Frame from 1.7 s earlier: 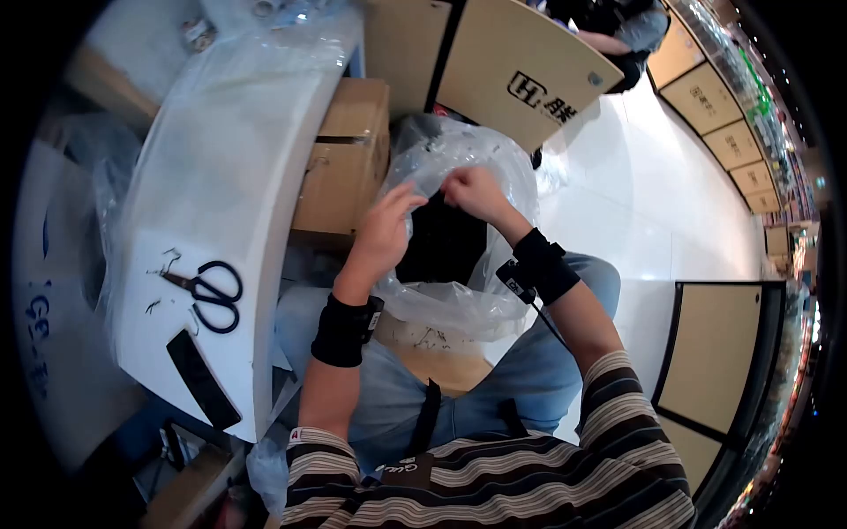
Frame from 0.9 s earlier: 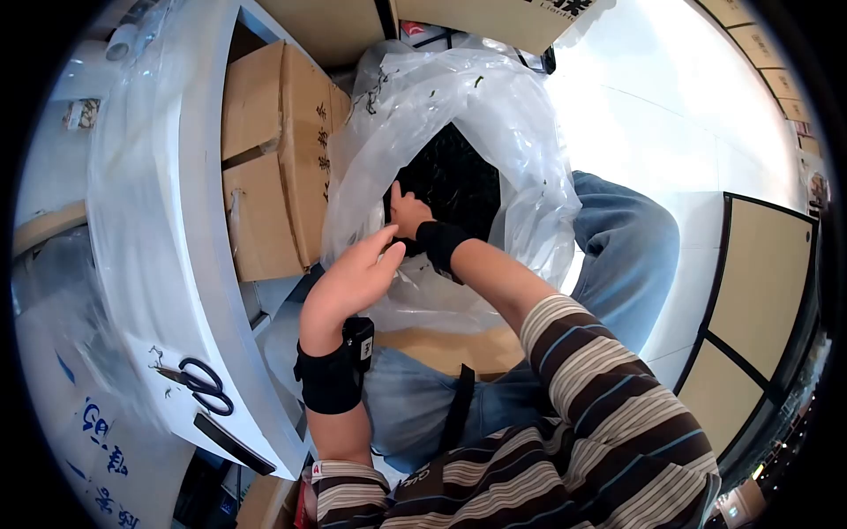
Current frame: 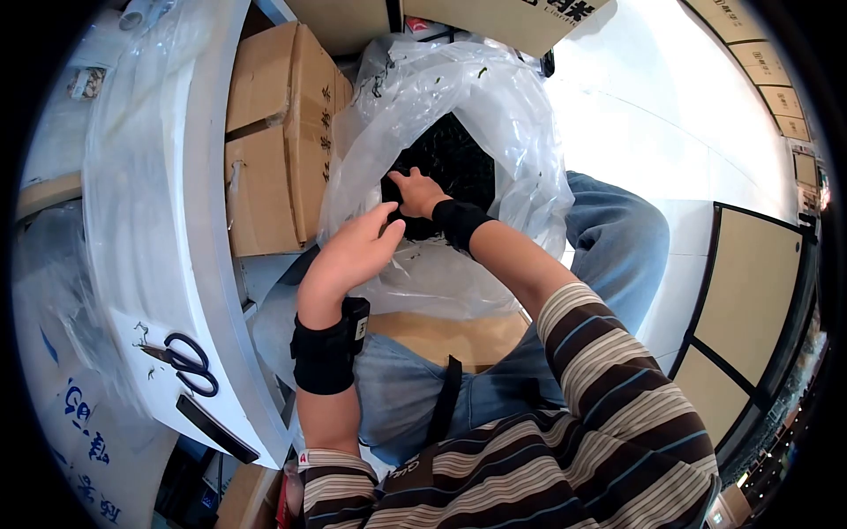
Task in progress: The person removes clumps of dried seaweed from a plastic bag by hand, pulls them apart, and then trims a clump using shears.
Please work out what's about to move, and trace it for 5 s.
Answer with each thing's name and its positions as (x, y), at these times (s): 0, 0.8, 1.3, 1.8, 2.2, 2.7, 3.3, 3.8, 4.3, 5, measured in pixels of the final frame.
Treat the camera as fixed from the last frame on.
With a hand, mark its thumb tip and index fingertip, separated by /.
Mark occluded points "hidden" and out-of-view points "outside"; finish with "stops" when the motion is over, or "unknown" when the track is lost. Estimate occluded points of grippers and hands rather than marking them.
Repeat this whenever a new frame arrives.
dark round dried seaweed clump: (430, 185) (453, 178) (455, 181) (475, 185) (525, 195) (519, 189) (553, 169) (574, 158) (577, 141) (592, 145)
dark round dried seaweed clump: hidden hidden hidden (416, 191) (430, 202) (434, 205) (432, 203) (432, 204) (435, 208) (410, 208)
left hand: (405, 220)/(398, 202) (465, 224)/(410, 182) (456, 208)/(411, 165) (406, 202)/(394, 162) (396, 210)/(386, 173) (405, 205)/(391, 160) (396, 207)/(385, 165) (387, 209)/(382, 176) (383, 215)/(381, 203) (344, 230)/(347, 207)
right hand: (412, 204)/(394, 168) (473, 190)/(470, 143) (474, 194)/(472, 142) (487, 185)/(482, 138) (539, 168)/(521, 131) (523, 163)/(517, 124) (583, 131)/(548, 96) (625, 113)/(584, 73) (634, 98)/(601, 61) (650, 112)/(618, 77)

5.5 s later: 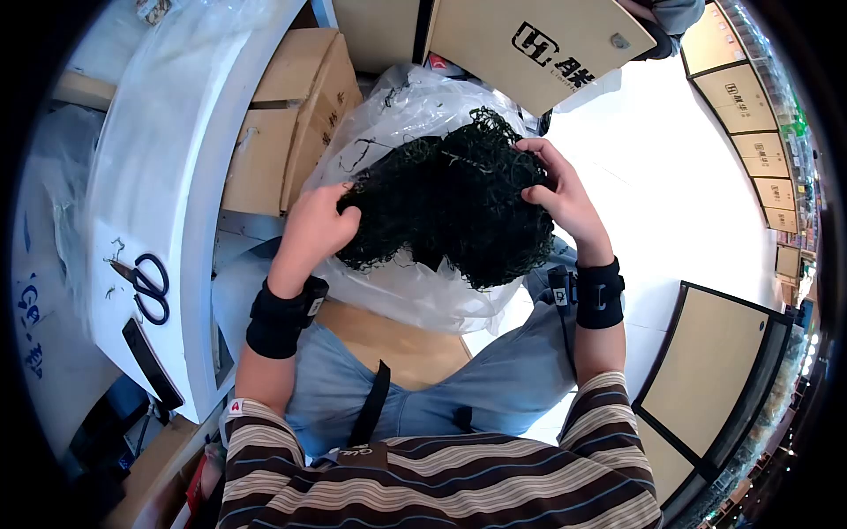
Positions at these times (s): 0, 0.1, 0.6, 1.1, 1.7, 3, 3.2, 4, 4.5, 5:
dark round dried seaweed clump: (492, 201) (481, 199) (470, 202) (428, 184) (430, 191) (429, 197) (427, 198) (432, 202) (439, 205) (462, 201)
dark round dried seaweed clump: (390, 208) (387, 205) (394, 212) hidden hidden hidden hidden hidden (408, 207) (413, 205)
left hand: (353, 207)/(357, 187) (361, 203)/(364, 181) (377, 198)/(374, 182) (428, 208)/(398, 178) (430, 219)/(399, 163) (430, 215)/(426, 178) (426, 214)/(426, 176) (415, 209)/(417, 167) (409, 205)/(412, 173) (404, 201)/(411, 173)
right hand: (534, 189)/(522, 146) (524, 188)/(515, 145) (485, 198)/(489, 153) (439, 200)/(479, 127) (453, 189)/(463, 150) (468, 199)/(475, 146) (461, 201)/(464, 135) (462, 205)/(477, 127) (483, 205)/(479, 126) (501, 196)/(477, 145)

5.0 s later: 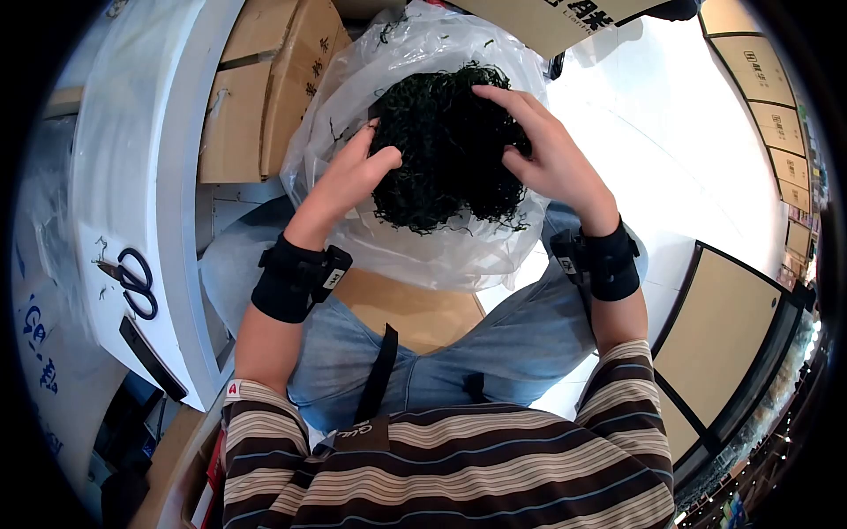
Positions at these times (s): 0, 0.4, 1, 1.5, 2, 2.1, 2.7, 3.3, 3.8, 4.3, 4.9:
dark round dried seaweed clump: (470, 149) (434, 155) (496, 149) (571, 147) (624, 135) (642, 134) (543, 165) (431, 145) (428, 141) (447, 153) (476, 154)
left hand: (401, 152)/(409, 119) (429, 158)/(425, 126) (384, 147)/(383, 125) (360, 140)/(363, 149) (358, 147)/(364, 149) (364, 144)/(368, 149) (368, 144)/(381, 124) (424, 174)/(392, 116) (433, 172)/(383, 115) (430, 184)/(406, 133) (392, 159)/(374, 121)
right hand: (517, 143)/(486, 83) (458, 165)/(451, 93) (525, 140)/(515, 70) (629, 146)/(631, 86) (678, 151)/(691, 108) (690, 154)/(703, 116) (589, 159)/(563, 85) (450, 141)/(451, 122) (461, 135)/(459, 122) (469, 147)/(476, 136) (514, 131)/(511, 125)

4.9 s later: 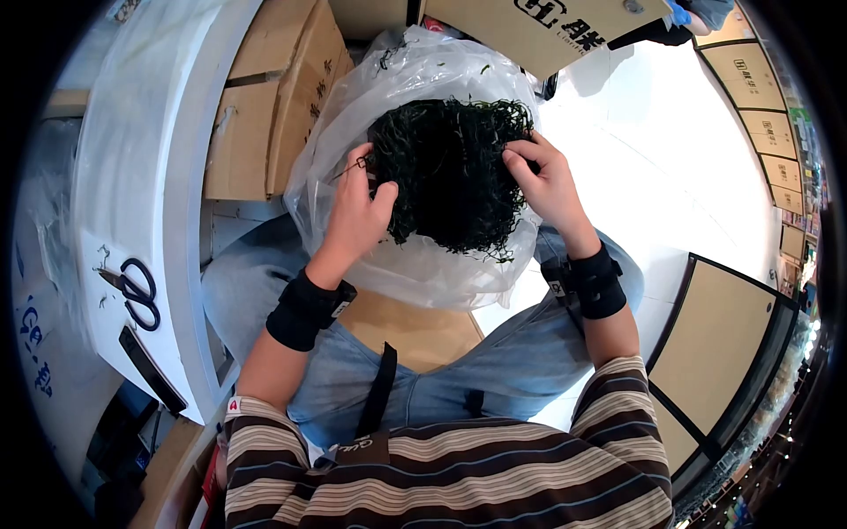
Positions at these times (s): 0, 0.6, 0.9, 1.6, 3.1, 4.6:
dark round dried seaweed clump: (474, 176) (464, 179) (519, 183) (509, 213) (536, 199) (507, 188)
left hand: (394, 180)/(376, 143) (413, 186)/(402, 142) (397, 175)/(382, 139) (435, 186)/(446, 141) (395, 150)/(395, 143) (389, 152)/(394, 139)
right hand: (510, 154)/(507, 148) (472, 187)/(490, 156) (563, 175)/(563, 146) (561, 212)/(557, 176) (587, 192)/(583, 168) (545, 178)/(549, 151)

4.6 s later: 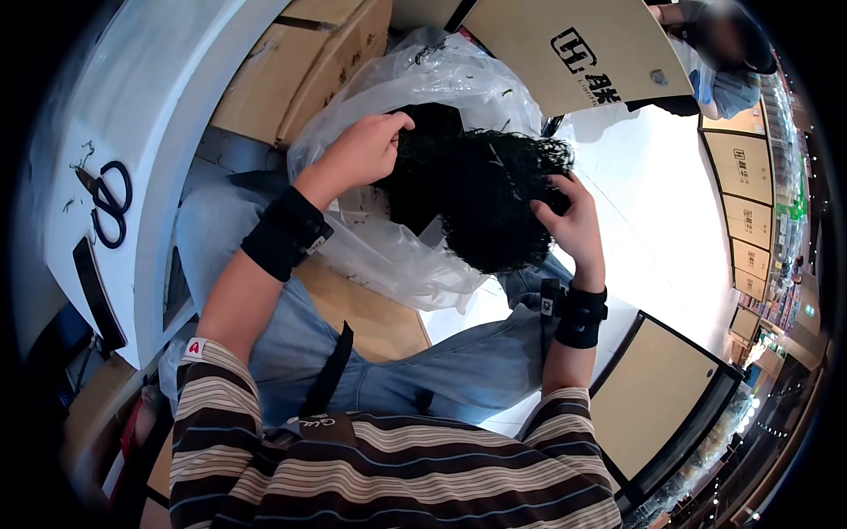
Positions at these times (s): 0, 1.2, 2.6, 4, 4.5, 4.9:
dark round dried seaweed clump: (503, 201) (520, 204) (457, 171) (466, 132) (463, 148) (481, 149)
left hand: (406, 136)/(414, 126) (414, 114)/(398, 105) (417, 151)/(431, 129) (409, 141)/(420, 126) (411, 127)/(430, 124) (401, 82)/(440, 106)
right hand: (541, 201)/(549, 178) (567, 212)/(571, 190) (544, 161)/(558, 110) (565, 141)/(564, 126) (541, 155)/(550, 139) (561, 145)/(565, 130)

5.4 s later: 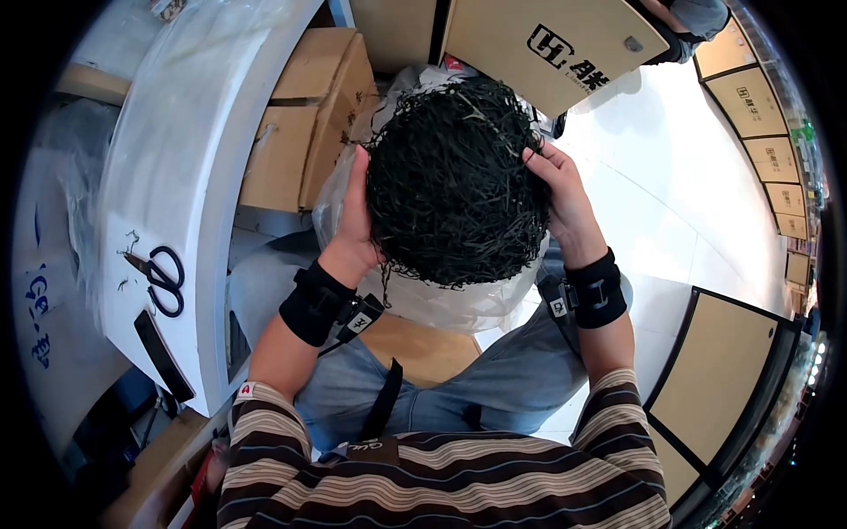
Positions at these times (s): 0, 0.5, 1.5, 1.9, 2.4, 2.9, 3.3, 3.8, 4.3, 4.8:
dark round dried seaweed clump: (455, 183) (468, 189) (495, 194) (421, 183) (444, 164) (435, 160) (449, 161) (438, 156) (493, 142) (459, 172)
left hand: (363, 140)/(430, 144) (376, 145)/(447, 153) (407, 176)/(434, 177) (385, 169)/(410, 167) (372, 170)/(420, 157) (348, 171)/(394, 141) (376, 177)/(427, 154) (379, 174)/(415, 157) (385, 162)/(415, 153) (366, 161)/(413, 151)
right hand: (531, 149)/(514, 134) (542, 145)/(533, 107) (618, 151)/(590, 124) (668, 154)/(644, 126) (484, 224)/(477, 187) (558, 179)/(569, 159) (493, 228)/(501, 180) (506, 224)/(500, 181) (630, 146)/(605, 122) (558, 146)/(544, 121)

